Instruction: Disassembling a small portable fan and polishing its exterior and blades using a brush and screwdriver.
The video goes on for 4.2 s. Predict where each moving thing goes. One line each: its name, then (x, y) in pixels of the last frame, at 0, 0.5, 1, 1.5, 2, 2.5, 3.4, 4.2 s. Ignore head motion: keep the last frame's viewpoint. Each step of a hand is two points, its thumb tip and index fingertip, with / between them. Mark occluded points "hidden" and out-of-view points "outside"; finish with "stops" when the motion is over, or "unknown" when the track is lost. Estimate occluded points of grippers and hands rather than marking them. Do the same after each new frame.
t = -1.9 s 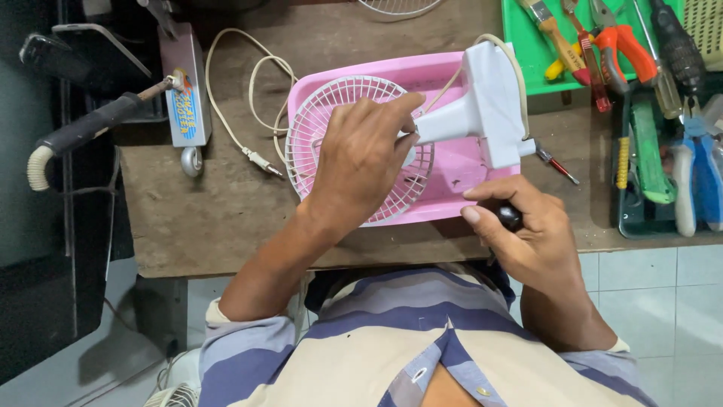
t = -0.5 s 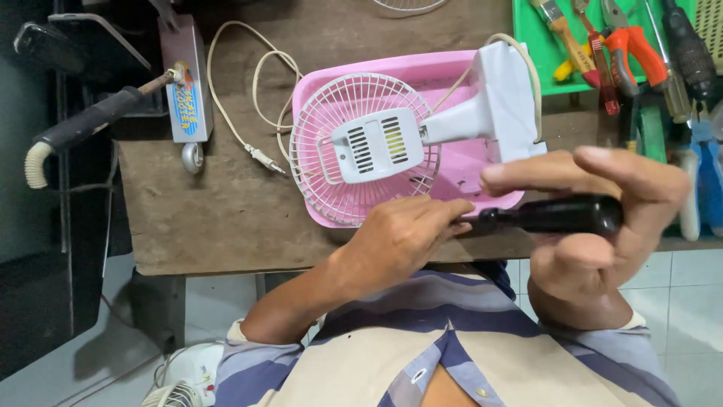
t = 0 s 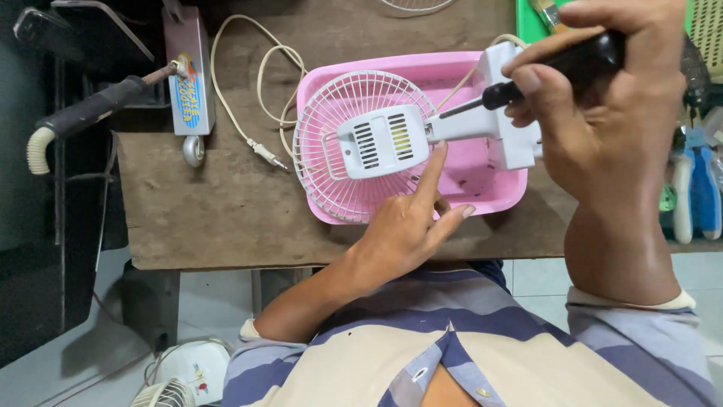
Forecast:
black-handled screwdriver: (531, 80) (473, 73) (476, 75) (476, 77) (482, 86) (482, 103) (451, 177) (456, 105)
left hand: (466, 213)/(441, 145) (479, 224)/(436, 142) (477, 226)/(441, 146) (475, 225)/(440, 148) (471, 225)/(440, 149) (467, 224)/(437, 151) (457, 226)/(435, 152) (430, 185)/(427, 158)
right hand: (521, 57)/(573, 25) (457, 60)/(487, 20) (461, 59)/(489, 19) (464, 62)/(489, 23) (465, 72)/(493, 30) (466, 94)/(491, 52) (448, 225)/(457, 204) (421, 121)/(443, 78)

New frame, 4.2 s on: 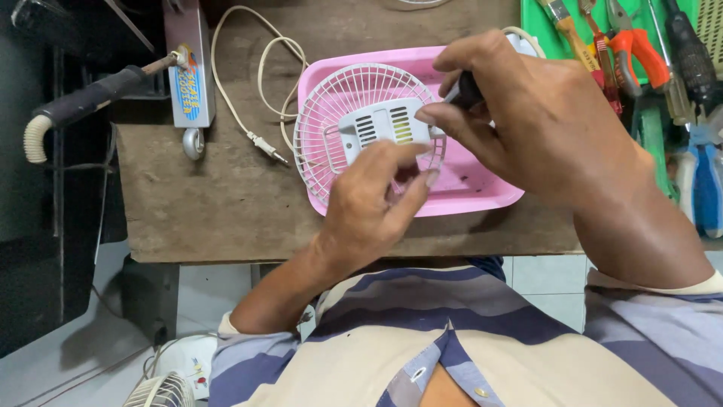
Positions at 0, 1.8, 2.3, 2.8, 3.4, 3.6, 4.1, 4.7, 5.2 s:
black-handled screwdriver: (463, 93) (479, 70) (464, 65) (465, 69) (473, 76) stops
left hand: (435, 175)/(432, 148) (471, 99)/(473, 62) (463, 95)/(455, 67) (468, 94)/(469, 60) (465, 107)/(454, 84) (475, 117)/(456, 91) (475, 113)/(449, 93) (468, 100)/(448, 86) (471, 108)/(450, 92)
right hand: (427, 110)/(450, 64) (514, 64)/(515, 22) (485, 63)/(468, 23) (483, 66)/(461, 23) (507, 70)/(502, 28) (473, 73)/(519, 42) (463, 76)/(507, 41) (460, 71)/(519, 38) (464, 74)/(513, 37)

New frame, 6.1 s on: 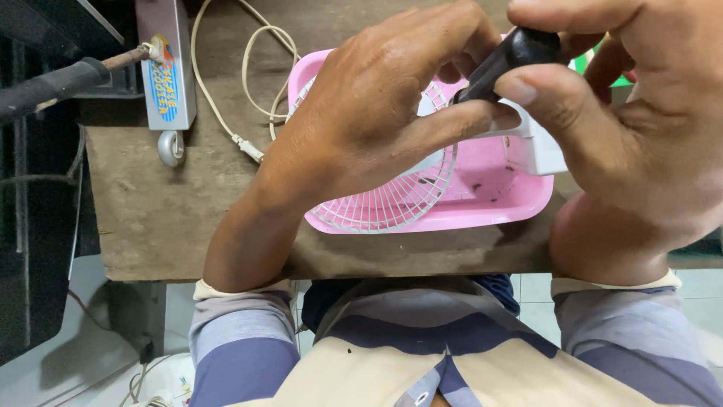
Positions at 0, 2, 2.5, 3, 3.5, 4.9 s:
left hand: (512, 113)/(487, 85) (513, 106)/(502, 73) (504, 105)/(484, 83) (511, 97)/(492, 74) (507, 105)/(495, 74) (507, 116)/(488, 79)
right hand: (513, 71)/(539, 8) (509, 71)/outside (504, 65)/(522, 18) (480, 63)/(536, 24) (480, 81)/(539, 29) (514, 81)/(514, 21)

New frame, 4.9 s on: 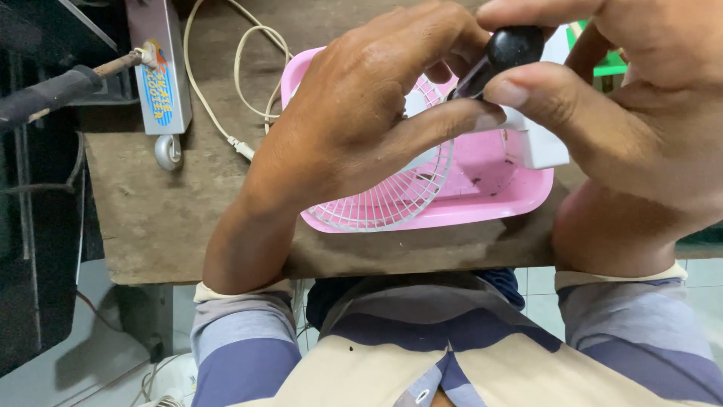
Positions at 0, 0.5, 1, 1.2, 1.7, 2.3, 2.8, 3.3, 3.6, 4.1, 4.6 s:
left hand: (494, 111)/(472, 73) (497, 110)/(469, 77) (496, 114)/(478, 75) (497, 100)/(482, 74) (499, 112)/(478, 68) (503, 101)/(476, 76) (494, 107)/(482, 73) (498, 112)/(485, 73) (494, 107)/(486, 68) (492, 95)/(493, 69) (494, 95)/(492, 73)
right hand: (502, 74)/(501, 11) (506, 70)/(496, 7) (505, 72)/(487, 6) (470, 60)/(521, 23) (481, 73)/(510, 18) (485, 71)/(506, 18) (496, 74)/(503, 18) (500, 73)/(501, 18) (514, 66)/(493, 6) (509, 64)/(503, 6) (504, 66)/outside

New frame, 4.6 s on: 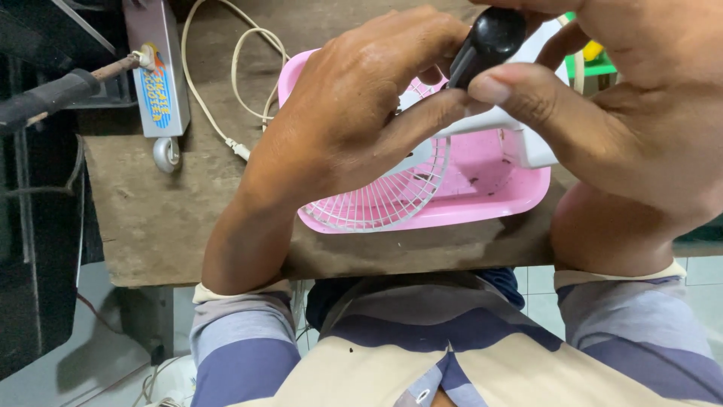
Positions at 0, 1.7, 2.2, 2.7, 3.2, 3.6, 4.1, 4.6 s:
black-handled screwdriver: hidden (676, 84) hidden hidden hidden (714, 287) stops
small white fan with pink blades: (424, 148) (424, 148) (419, 119) (417, 118) (417, 121) (418, 117) (434, 73) (484, 62)
left hand: (485, 94)/(483, 72) (435, 233)/(434, 197) (341, 180)/(296, 121) (306, 201)/(269, 159) (298, 191)/(268, 156) (293, 194)/(264, 156) (208, 218)/(155, 152) (361, 175)/(346, 123)
right hand: (496, 65)/outside outside/(682, 12) (588, 107)/(580, 107) (594, 110)/(584, 98) (502, 170)/(583, 56) (502, 139)/(580, 60) (537, 101)/(606, 15) (564, 82)/(554, 42)

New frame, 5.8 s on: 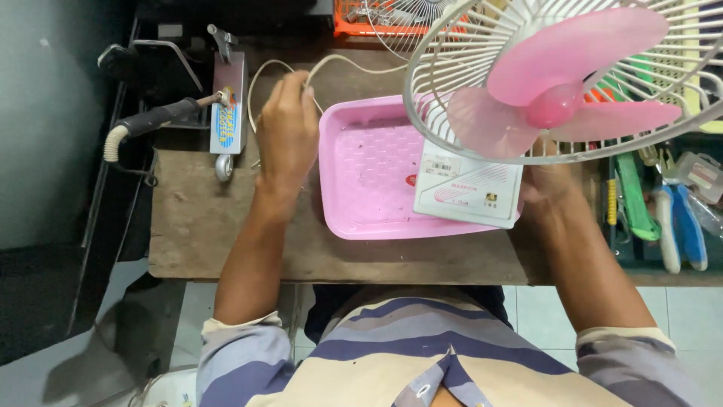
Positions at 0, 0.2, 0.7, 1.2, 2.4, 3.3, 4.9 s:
small white fan with pink blades: (520, 113) (494, 114) (416, 114) (423, 110) (450, 143) (449, 152) (449, 152)
left hand: (306, 91)/(308, 75) (279, 40)/(273, 10) (305, 33)/(313, 18) (287, 90)/(347, 60) (320, 136)/(370, 96) (377, 175)/(377, 170) (318, 127)/(356, 128)
right hand: (517, 130)/(497, 120) (486, 135)/(477, 131) (439, 122)/(425, 110) (445, 113)/(439, 97) (518, 126)/(513, 113) (505, 181)/(507, 191) (591, 113)/(588, 105)

